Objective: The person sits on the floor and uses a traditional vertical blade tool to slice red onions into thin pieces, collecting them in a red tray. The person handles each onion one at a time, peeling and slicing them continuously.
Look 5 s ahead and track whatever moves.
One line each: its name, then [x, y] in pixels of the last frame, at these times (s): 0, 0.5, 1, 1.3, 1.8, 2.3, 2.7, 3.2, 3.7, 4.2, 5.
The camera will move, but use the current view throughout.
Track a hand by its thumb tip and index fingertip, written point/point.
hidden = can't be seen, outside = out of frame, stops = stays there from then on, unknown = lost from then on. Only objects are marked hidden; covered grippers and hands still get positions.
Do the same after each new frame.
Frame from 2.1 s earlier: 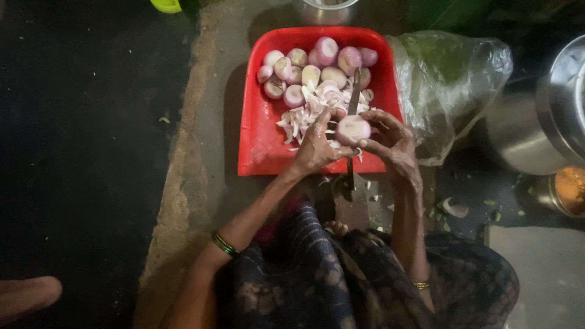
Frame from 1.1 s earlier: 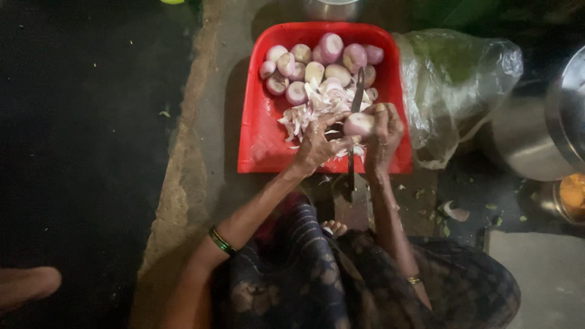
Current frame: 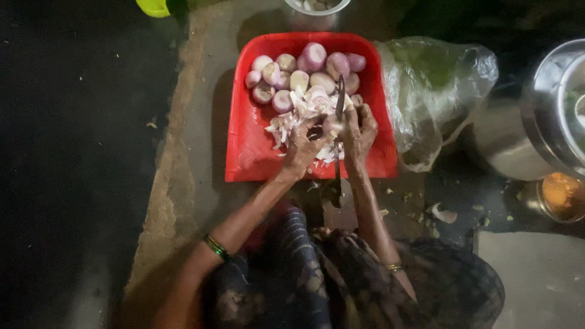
peeled red onion: [336, 126] [356, 134] [348, 135] [353, 129] [352, 126] [347, 126] [348, 132] [346, 135] [349, 126] [345, 141] [349, 125]
left hand: [332, 134]/[327, 118] [320, 155]/[320, 148] [333, 153]/[327, 135] [339, 132]/[339, 125] [339, 131]/[338, 123] [334, 131]/[335, 125] [334, 136]/[334, 130] [335, 134]/[337, 129] [334, 131]/[334, 121] [337, 138]/[338, 134] [341, 127]/[338, 117]
right hand: [352, 107]/[347, 112] [363, 124]/[355, 123] [360, 113]/[349, 120] [351, 127]/[348, 109] [349, 134]/[354, 109] [356, 129]/[353, 117] [358, 135]/[353, 125] [354, 129]/[350, 122] [355, 129]/[353, 115] [353, 132]/[349, 129] [354, 126]/[353, 113]

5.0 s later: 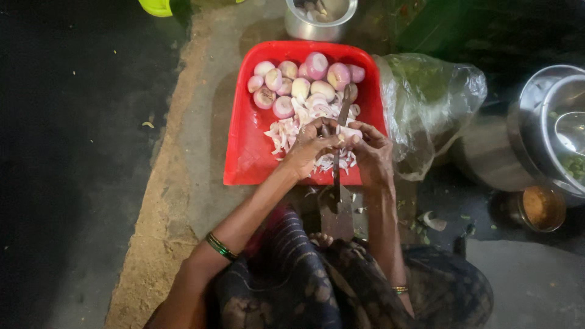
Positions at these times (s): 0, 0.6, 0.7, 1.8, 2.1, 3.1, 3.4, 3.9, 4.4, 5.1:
peeled red onion: [348, 136] [339, 154] [340, 154] [351, 134] [346, 138] [341, 145] [339, 153] [342, 151] [352, 136] [353, 140]
left hand: [341, 137]/[338, 128] [331, 145]/[335, 146] [332, 146]/[337, 148] [339, 137]/[338, 127] [337, 141]/[339, 131] [331, 146]/[335, 138] [329, 145]/[333, 142] [330, 138]/[331, 138] [325, 134]/[328, 132] [339, 145]/[341, 140]
right hand: [354, 137]/[353, 125] [352, 144]/[346, 144] [351, 145]/[345, 147] [352, 136]/[353, 122] [353, 137]/[350, 126] [349, 137]/[344, 132] [346, 144]/[339, 145] [349, 142]/[342, 143] [365, 137]/[353, 134] [367, 130]/[362, 133]

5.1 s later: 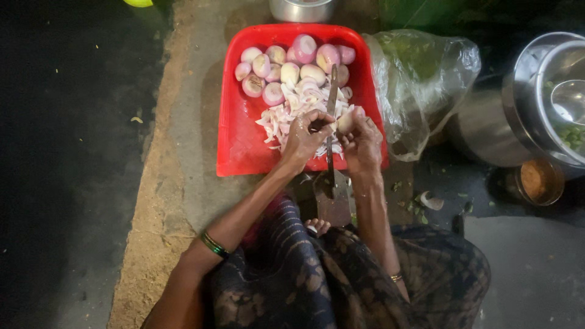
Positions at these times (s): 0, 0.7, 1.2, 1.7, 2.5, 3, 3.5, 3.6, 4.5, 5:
peeled red onion: [346, 122] [335, 128] [357, 124] [338, 122] [336, 125] [335, 127] [337, 118] [335, 123] [335, 118] [337, 113]
left hand: [332, 129]/[333, 123] [325, 130]/[326, 128] [357, 204]/[360, 188] [327, 130]/[326, 117] [326, 127]/[328, 122] [317, 132]/[322, 126] [332, 127]/[328, 118] [331, 128]/[328, 120] [326, 123]/[326, 116] [320, 119]/[326, 108]
right hand: [359, 112]/[354, 115] [342, 119]/[342, 126] [369, 117]/[369, 113] [337, 129]/[341, 111] [339, 123]/[336, 113] [345, 125]/[342, 114] [342, 118]/[341, 106] [340, 120]/[338, 110] [339, 113]/[337, 109] [345, 113]/[343, 102]

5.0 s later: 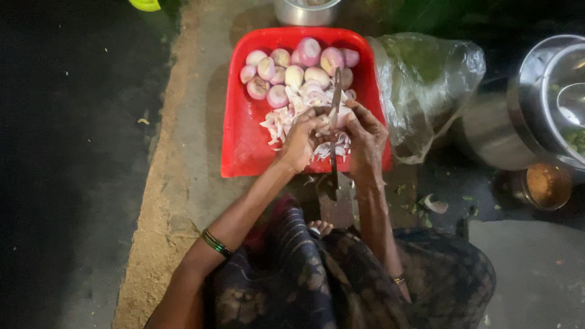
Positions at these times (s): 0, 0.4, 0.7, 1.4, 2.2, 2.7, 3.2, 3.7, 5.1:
peeled red onion: [342, 117] [338, 120] [336, 143] [341, 121] [337, 118] [338, 133] [336, 140] [340, 118] [331, 139]
left hand: [325, 123]/[330, 111] [333, 124]/[333, 114] [329, 137]/[329, 127] [334, 130]/[331, 115] [341, 123]/[337, 108] [331, 133]/[328, 123] [329, 138]/[329, 131] [342, 124]/[336, 112] [323, 136]/[323, 129]
right hand: [349, 116]/[347, 106] [345, 118]/[346, 109] [338, 135]/[334, 130] [348, 121]/[346, 112] [349, 117]/[346, 107] [343, 130]/[338, 128] [340, 134]/[332, 135] [347, 116]/[342, 110] [338, 128]/[335, 126]

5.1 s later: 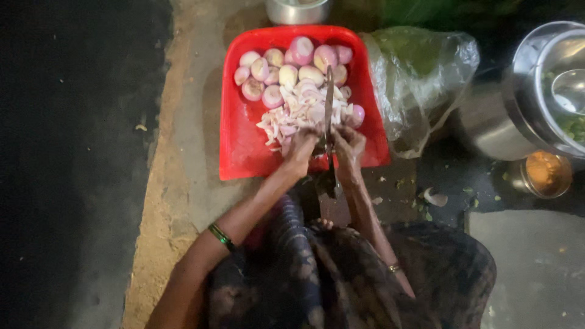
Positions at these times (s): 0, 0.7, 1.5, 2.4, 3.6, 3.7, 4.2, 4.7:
peeled red onion: [272, 97] [273, 97] [278, 112] [335, 115] [327, 131] [326, 130] [330, 135] [326, 140]
left hand: [319, 134]/[319, 128] [274, 111]/[276, 79] [285, 129]/[272, 97] [335, 129]/[326, 105] [325, 134]/[321, 126] [326, 135]/[321, 127] [325, 130]/[322, 126] [323, 126]/[318, 118]
right hand: [333, 126]/[329, 124] [353, 121]/[348, 115] [353, 114]/[353, 110] [348, 115]/[344, 99] [340, 121]/[337, 114] [340, 121]/[336, 116] [341, 124]/[333, 123] [337, 120]/[329, 119]

